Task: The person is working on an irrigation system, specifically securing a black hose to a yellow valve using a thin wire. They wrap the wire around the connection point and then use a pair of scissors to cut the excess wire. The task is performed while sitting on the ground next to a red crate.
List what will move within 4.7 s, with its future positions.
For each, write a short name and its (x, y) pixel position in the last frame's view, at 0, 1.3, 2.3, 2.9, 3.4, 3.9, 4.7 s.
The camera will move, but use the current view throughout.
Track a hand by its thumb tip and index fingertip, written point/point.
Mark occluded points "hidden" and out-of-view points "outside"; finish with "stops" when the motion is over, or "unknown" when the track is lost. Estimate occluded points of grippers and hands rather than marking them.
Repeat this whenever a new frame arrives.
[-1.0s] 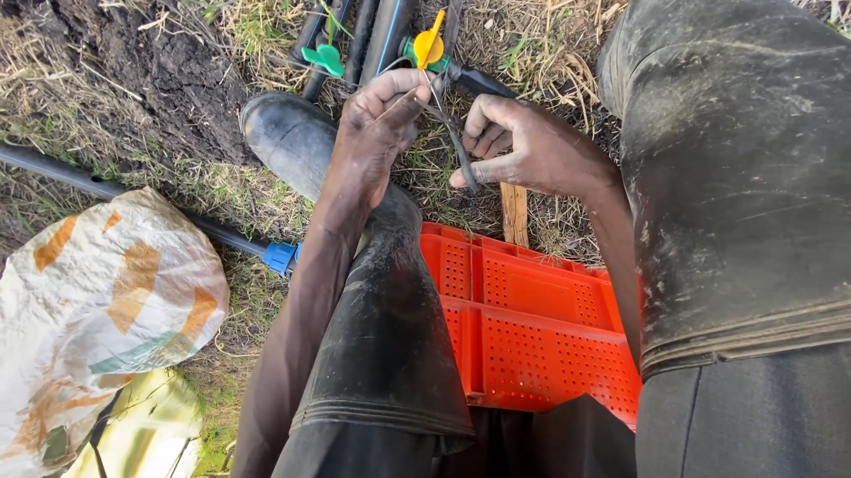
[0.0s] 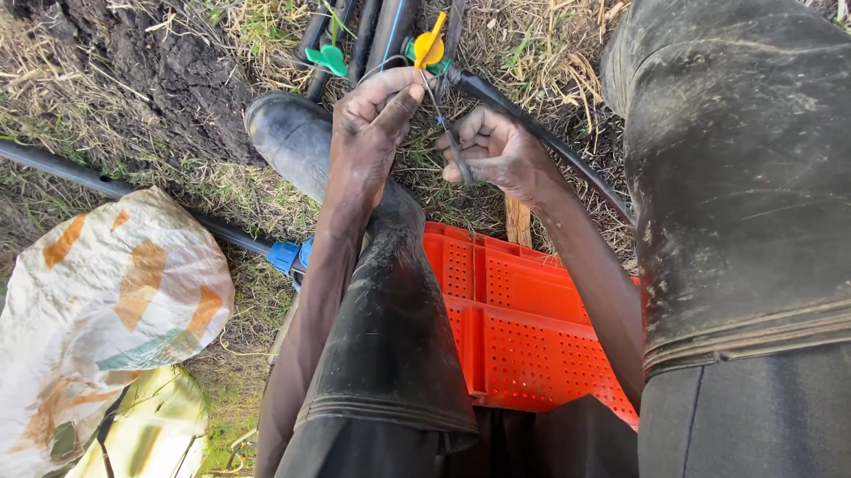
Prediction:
metal scissors with dark handles: (447, 129) (439, 128) (444, 117) (447, 101) (445, 106) (451, 94) (534, 325)
thin piece of wire: (396, 58) (428, 75) (450, 80) hidden hidden hidden hidden
left hand: (419, 89)/(428, 74) (424, 88)/(433, 73) (407, 100)/(439, 86) (407, 101)/(438, 95) (411, 108)/(435, 106) (379, 91)/(394, 125) (422, 160)/(419, 122)
right hand: (454, 173)/(469, 140) (438, 179)/(454, 152) (435, 166)/(454, 144) (433, 163)/(479, 154) (420, 167)/(477, 148) (437, 162)/(463, 152) (518, 342)/(539, 308)

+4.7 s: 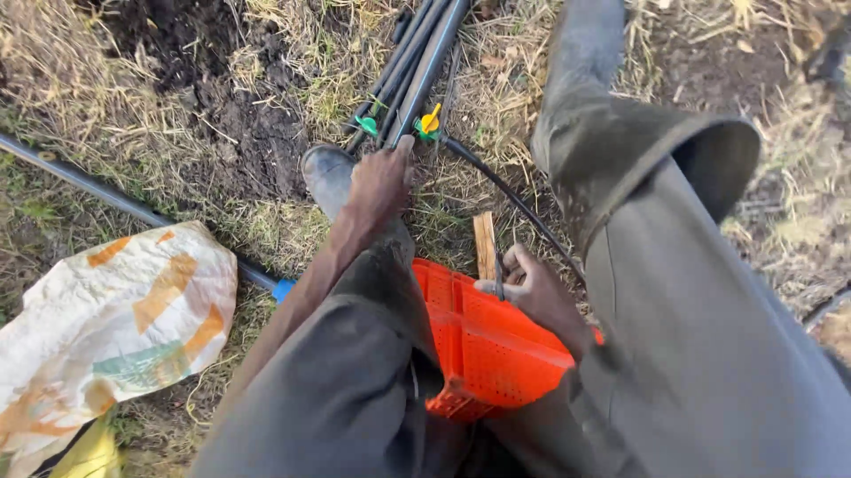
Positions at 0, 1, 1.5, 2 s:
metal scissors with dark handles: (500, 275) hidden hidden outside
left hand: (415, 168)/(413, 144) outside outside outside/(438, 412)
right hand: (488, 286)/(504, 264) (577, 273)/(577, 262) (696, 298)/(677, 288) outside

